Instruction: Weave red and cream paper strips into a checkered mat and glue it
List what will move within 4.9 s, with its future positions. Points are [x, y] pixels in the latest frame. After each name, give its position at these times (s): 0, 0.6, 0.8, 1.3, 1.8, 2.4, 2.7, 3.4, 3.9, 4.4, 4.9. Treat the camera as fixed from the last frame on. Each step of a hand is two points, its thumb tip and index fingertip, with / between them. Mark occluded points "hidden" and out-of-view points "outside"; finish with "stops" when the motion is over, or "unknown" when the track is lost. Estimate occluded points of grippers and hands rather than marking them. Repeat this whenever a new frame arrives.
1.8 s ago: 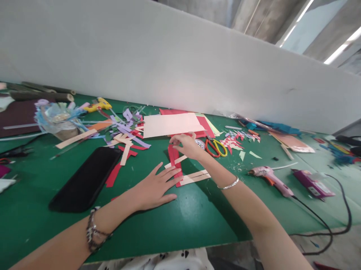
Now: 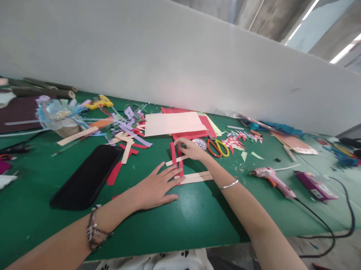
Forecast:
cream paper strip: [178, 160] [178, 160] [178, 160] [178, 160] [178, 160] [178, 160] [178, 160] [178, 160] [181, 156] [186, 155] [187, 160]
left hand: [179, 197]/[186, 179] [178, 198]/[186, 179] [178, 198]/[186, 179] [179, 197]/[186, 179] [179, 197]/[186, 179] [178, 198]/[185, 179] [178, 199]/[185, 180] [180, 210]/[186, 186] stops
right hand: [182, 149]/[174, 146] [176, 150]/[175, 146] [178, 149]/[179, 148] [177, 150]/[181, 151] [175, 149]/[177, 151] [174, 150]/[176, 151] [174, 150]/[176, 151] [175, 148]/[176, 145] [185, 158]/[185, 157] [187, 156]/[187, 161] [187, 160]/[189, 164]

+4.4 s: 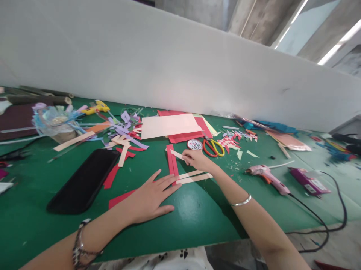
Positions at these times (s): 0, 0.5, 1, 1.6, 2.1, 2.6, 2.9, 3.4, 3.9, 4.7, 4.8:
cream paper strip: [180, 156] [181, 161] [180, 153] [177, 158] [185, 169] [185, 170] [185, 171] [185, 171] [183, 172] stops
left hand: [176, 209]/[183, 187] [176, 209]/[182, 187] [176, 208]/[182, 187] [175, 209]/[183, 187] [176, 209]/[183, 187] [176, 209]/[183, 185] [176, 210]/[184, 188] [176, 211]/[183, 187] [173, 186]/[174, 174] [171, 186]/[176, 187] [170, 185]/[175, 186]
right hand: [183, 157]/[183, 162] [183, 161]/[186, 165] [184, 154]/[185, 158] [181, 156]/[184, 161] [190, 166]/[192, 171] [190, 167]/[192, 172] [190, 167]/[191, 173] [190, 169]/[192, 173] [184, 184]/[180, 172] stops

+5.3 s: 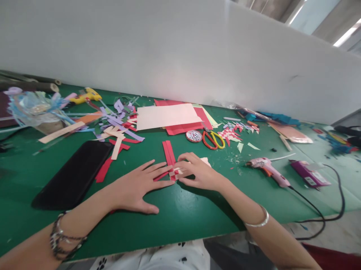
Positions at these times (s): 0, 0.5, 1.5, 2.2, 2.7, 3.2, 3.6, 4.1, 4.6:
left hand: [158, 213]/[175, 183] [158, 215]/[174, 184] [157, 217]/[174, 184] [157, 214]/[173, 181] [159, 208]/[172, 178] [161, 205]/[173, 176] [162, 202]/[173, 176] stops
right hand: [181, 179]/[173, 169] [178, 182]/[170, 179] [179, 183]/[171, 182] [177, 181]/[168, 172] [177, 182]/[171, 171] [178, 179]/[173, 170] [177, 179]/[173, 170] [176, 179]/[173, 172] [178, 183]/[174, 168]

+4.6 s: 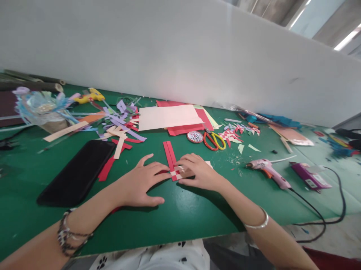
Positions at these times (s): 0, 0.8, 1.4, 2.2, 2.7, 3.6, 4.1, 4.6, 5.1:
cream paper strip: [191, 166] [190, 166] [189, 166] [186, 175] stops
pair of red paper strips: [117, 208] [117, 208] [117, 208] [117, 208] [117, 208] [117, 208] [141, 182] [139, 176] [169, 170]
left hand: [164, 201]/[173, 178] [164, 210]/[175, 185] [165, 212]/[177, 180] [163, 209]/[176, 182] [151, 208]/[167, 185] [148, 200]/[163, 182] [137, 185]/[134, 186] [138, 180]/[137, 182] [168, 171]/[164, 176]
right hand: [179, 183]/[175, 168] [179, 181]/[174, 171] [179, 178]/[174, 172] [193, 159]/[187, 155] [201, 157]/[196, 156] [191, 165]/[192, 166] [192, 163]/[191, 166] [192, 160]/[189, 158] [176, 173]/[171, 175]

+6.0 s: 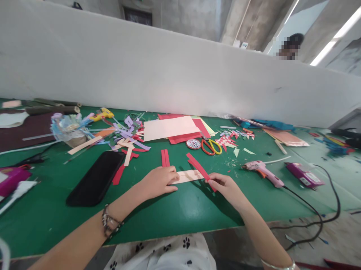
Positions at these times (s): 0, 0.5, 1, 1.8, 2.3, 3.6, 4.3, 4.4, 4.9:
pair of red paper strips: [202, 171] [204, 175] [203, 185] [199, 193] [189, 192] [185, 192] [185, 189] [184, 188] [184, 182]
left hand: [177, 187]/[173, 186] [177, 181]/[175, 183] [177, 179]/[174, 183] [175, 175]/[173, 182] [173, 178]/[178, 178] [176, 182]/[179, 172] [173, 183]/[180, 172] [174, 183]/[180, 170] [171, 174]/[173, 167]
right hand: [207, 181]/[207, 184] [210, 186]/[206, 190] [212, 198]/[209, 204] [205, 203]/[204, 210] [194, 201]/[192, 208] [190, 198]/[189, 204] [190, 198]/[188, 202] [190, 197]/[188, 201] [188, 193]/[189, 195]

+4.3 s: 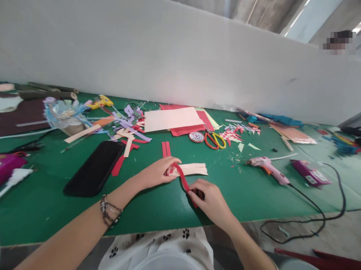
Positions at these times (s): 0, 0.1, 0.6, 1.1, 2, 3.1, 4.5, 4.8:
pair of red paper strips: [186, 183] [186, 182] [186, 175] [184, 177] [181, 183] stops
left hand: [174, 177]/[181, 165] [174, 177]/[181, 164] [172, 167]/[174, 160] [177, 171]/[176, 174] [181, 172]/[173, 176] [174, 172]/[174, 177] [172, 173]/[181, 169] [171, 172]/[180, 170]

